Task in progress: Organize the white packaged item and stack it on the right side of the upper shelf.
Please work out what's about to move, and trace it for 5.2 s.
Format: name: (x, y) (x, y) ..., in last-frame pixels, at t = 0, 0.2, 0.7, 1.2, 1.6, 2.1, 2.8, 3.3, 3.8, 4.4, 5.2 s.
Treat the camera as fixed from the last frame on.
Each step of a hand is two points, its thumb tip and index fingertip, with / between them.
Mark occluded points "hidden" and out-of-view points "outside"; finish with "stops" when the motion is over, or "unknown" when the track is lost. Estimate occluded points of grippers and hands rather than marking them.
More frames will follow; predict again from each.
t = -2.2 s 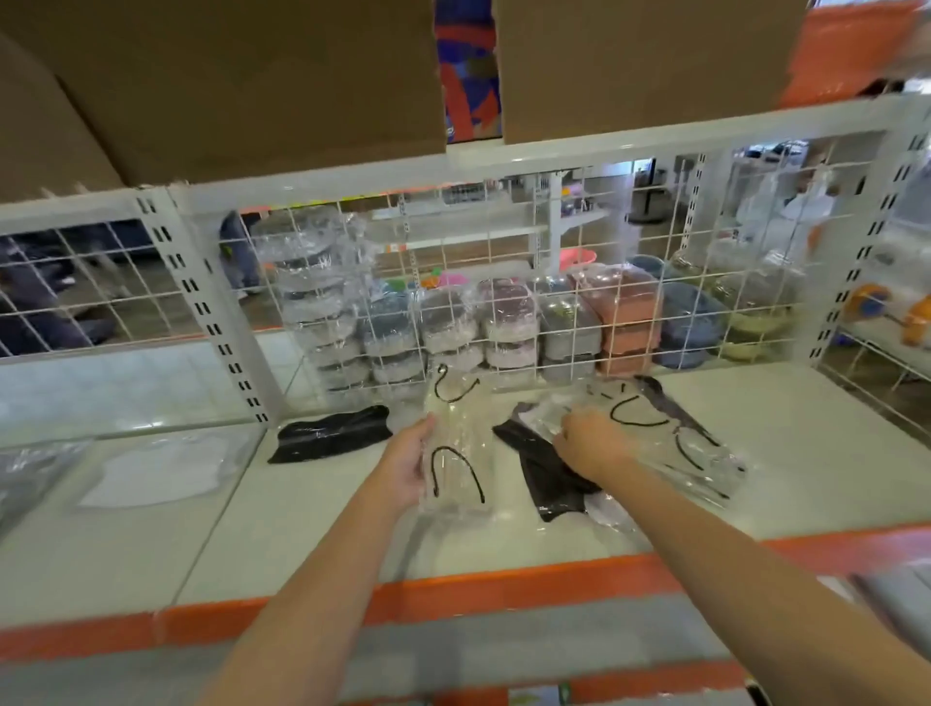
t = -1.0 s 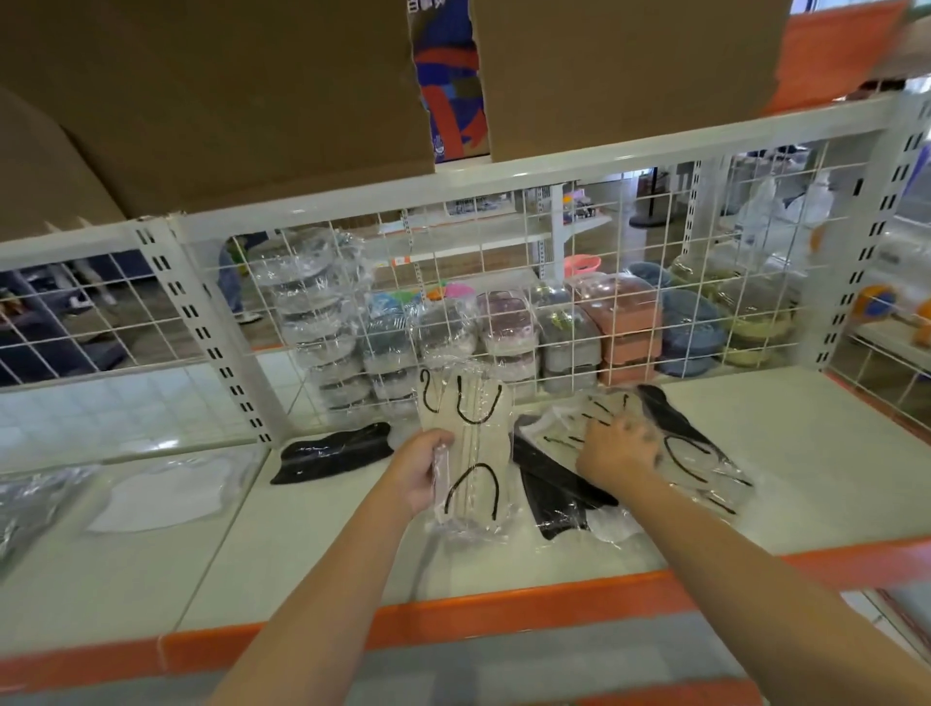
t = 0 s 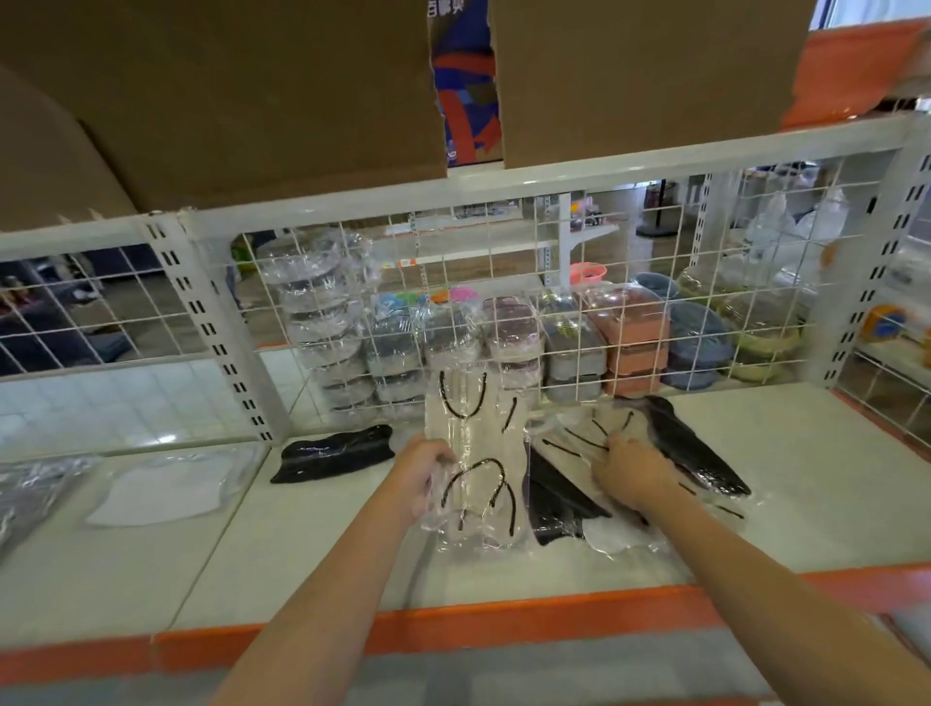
bunch of packaged beige masks with black loops: (474, 454) (481, 456) (480, 455) (466, 424) (455, 409) (460, 483) (453, 480) (463, 475) (419, 453) (402, 397) (384, 478)
left hand: (454, 461)/(453, 446) (466, 455)/(469, 452) (469, 448)/(472, 435) (435, 422)/(444, 419) (443, 420)/(454, 414) (466, 482)/(463, 445) (443, 452)/(445, 445) (449, 415)/(477, 436) (425, 434)/(420, 415) (342, 381)/(331, 370) (324, 488)/(310, 471)
right hand: (599, 458)/(613, 448) (596, 426)/(599, 430) (519, 409)/(506, 414) (553, 426)/(555, 435) (500, 423)/(507, 407) (496, 461)/(485, 427) (574, 454)/(579, 452) (449, 445)/(444, 459) (448, 452)/(452, 415) (458, 416)/(457, 400) (441, 466)/(439, 459)

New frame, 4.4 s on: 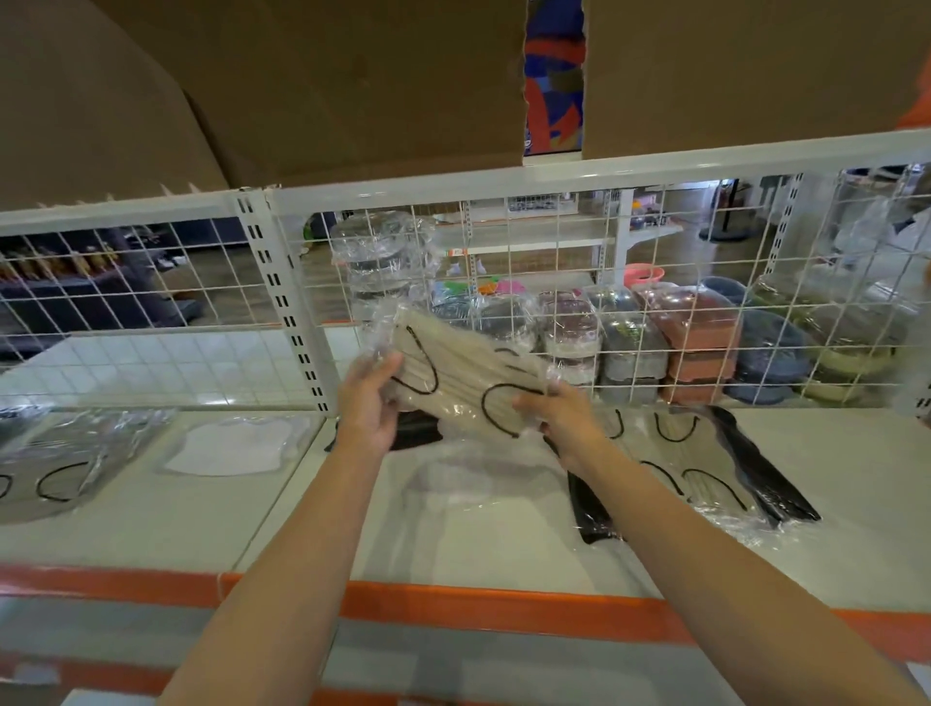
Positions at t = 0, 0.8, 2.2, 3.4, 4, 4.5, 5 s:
bunch of packaged beige masks with black loops: (461, 381) (435, 458) outside hidden hidden hidden hidden
bunch of packaged beige masks with black loops: hidden hidden hidden (643, 464) (621, 446) (574, 392) (597, 396)
left hand: (405, 360)/(396, 349) (377, 461)/(366, 443) outside (440, 439)/(441, 437) (595, 415)/(591, 436) (569, 407)/(577, 400) (588, 402)/(601, 397)
right hand: (514, 405)/(515, 390) (491, 453)/(489, 446) (66, 493)/(93, 459) (546, 454)/(554, 436) (626, 427)/(620, 434) (679, 474)/(703, 458) (716, 431)/(705, 448)

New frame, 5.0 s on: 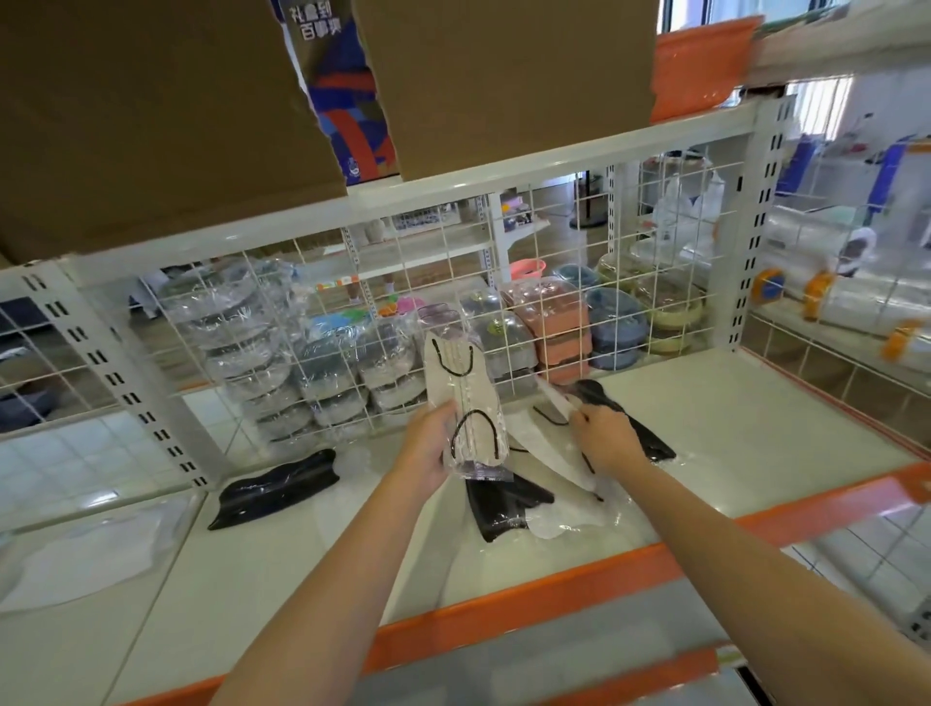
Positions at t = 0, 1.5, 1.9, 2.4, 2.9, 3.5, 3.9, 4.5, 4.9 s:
bunch of packaged beige masks with black loops: (465, 400) (444, 403) (421, 405) (440, 418) (461, 414) (440, 417) (449, 423) (415, 419) (414, 461)
left hand: (460, 407)/(472, 400) (443, 385)/(478, 399) (425, 419)/(427, 409) (441, 430)/(450, 419) (447, 400)/(471, 401) (450, 429)/(446, 407) (457, 426)/(449, 411) (423, 423)/(420, 406) (402, 433)/(395, 432)
right hand: (576, 405)/(573, 422) (455, 418)/(449, 425) (550, 445)/(557, 450) (558, 465)/(563, 447) (501, 370)/(486, 377) (569, 469)/(586, 454) (550, 388)/(556, 417) (450, 432)/(456, 381) (433, 459)/(437, 409)

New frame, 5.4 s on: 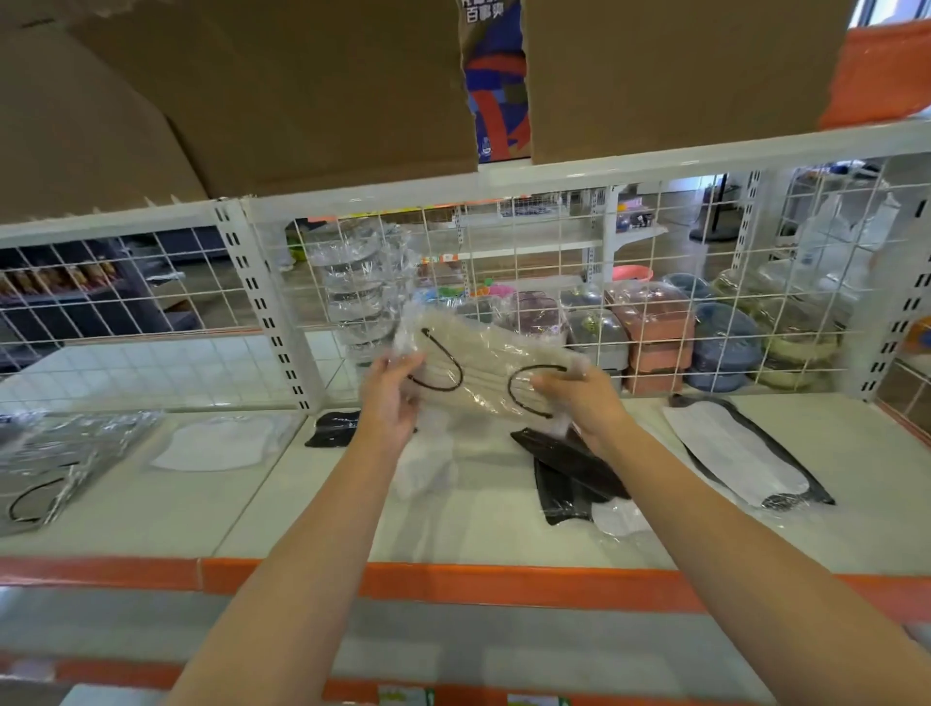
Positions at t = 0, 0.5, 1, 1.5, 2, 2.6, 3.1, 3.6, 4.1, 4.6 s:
bunch of packaged beige masks with black loops: (487, 376) (455, 467) (398, 428) (149, 458) outside outside outside hidden hidden hidden
left hand: (428, 358)/(419, 347) (408, 479)/(390, 455) (349, 443)/(336, 427) (100, 499)/(89, 472) outside outside (218, 452)/(221, 448) (421, 436)/(420, 442) (508, 450)/(511, 454) (483, 453)/(475, 434)
right hand: (527, 386)/(533, 368) (511, 461)/(515, 451) (449, 428)/(464, 414) (235, 440)/(246, 428) (55, 485)/(58, 468) (82, 476)/(86, 471) (273, 441)/(276, 431) (519, 442)/(524, 423) (579, 451)/(594, 440) (635, 457)/(658, 451)

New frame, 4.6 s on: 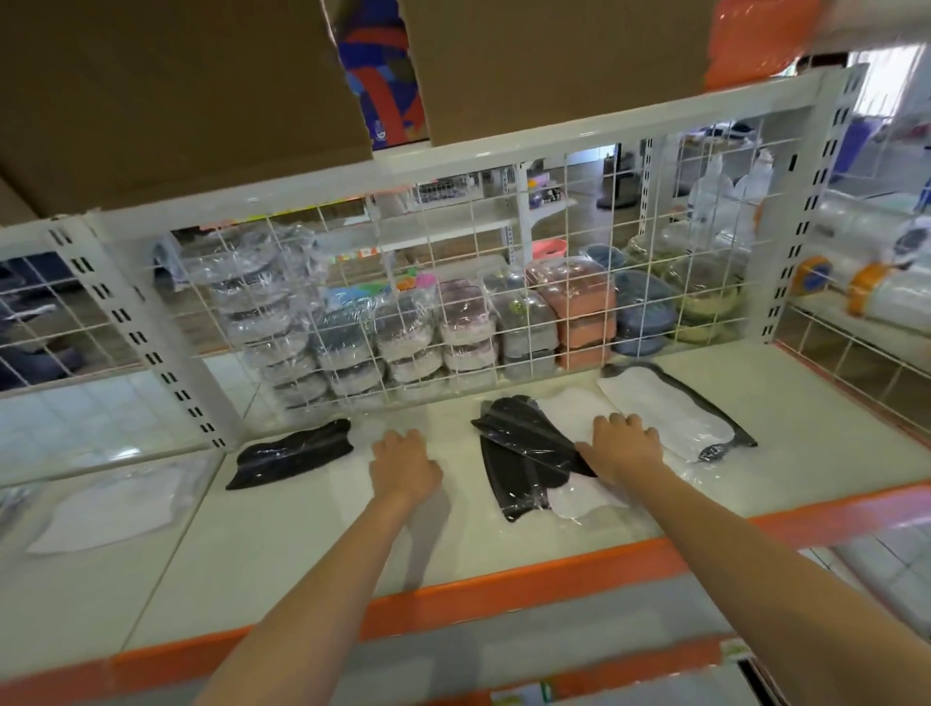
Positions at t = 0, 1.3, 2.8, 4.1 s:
bunch of packaged white masks: (585, 419) (459, 406) (501, 399) (471, 394)
packaged black mask: (529, 435) (529, 435) (529, 435) (567, 440)
left hand: (428, 461)/(416, 442) (450, 406)/(446, 388) (496, 400)/(496, 380) (467, 402)/(465, 386)
right hand: (579, 436)/(599, 424) (608, 405)/(606, 420) (541, 387)/(526, 375) (568, 473)/(583, 444)

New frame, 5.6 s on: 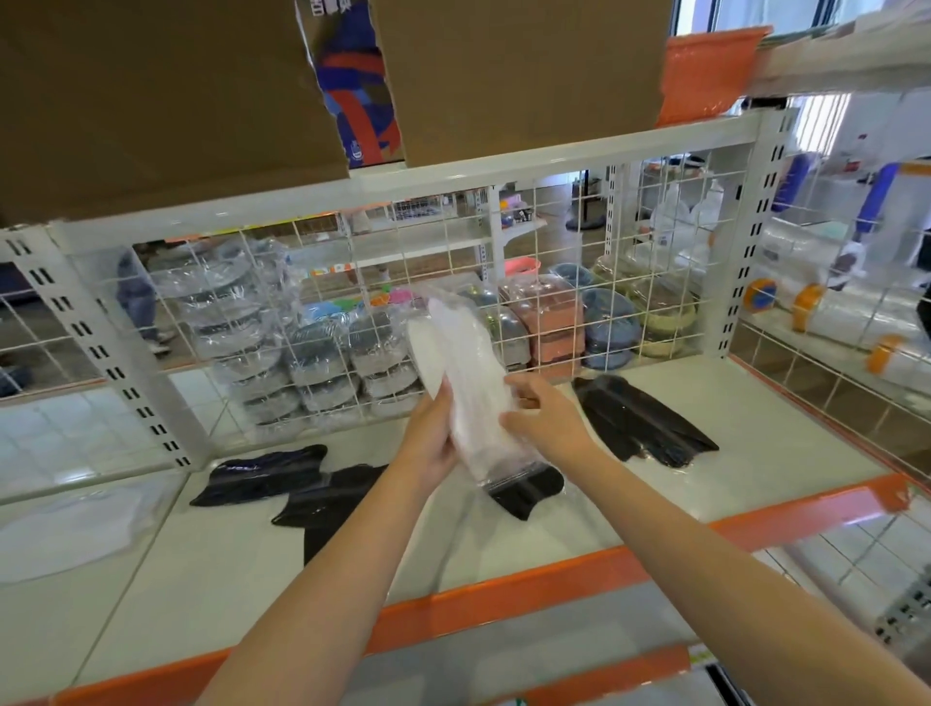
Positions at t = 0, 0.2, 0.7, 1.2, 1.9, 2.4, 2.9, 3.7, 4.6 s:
bunch of packaged white masks: (468, 390) (462, 391) (452, 440) (426, 409) (419, 474) (460, 474) (454, 458) (442, 438) (450, 436)
left hand: (460, 375)/(474, 375) (467, 403)/(476, 391) (432, 411)/(453, 423) (427, 425)/(420, 400) (421, 458)/(412, 444) (450, 454)/(456, 452) (424, 418)/(440, 427) (453, 421)/(434, 406) (394, 443)/(381, 425)
right hand: (502, 415)/(502, 377) (488, 416)/(503, 386) (507, 374)/(488, 384) (449, 395)/(482, 364) (566, 458)/(569, 434) (567, 457)/(599, 428) (507, 398)/(511, 394) (458, 455)/(463, 404) (501, 439)/(505, 405)

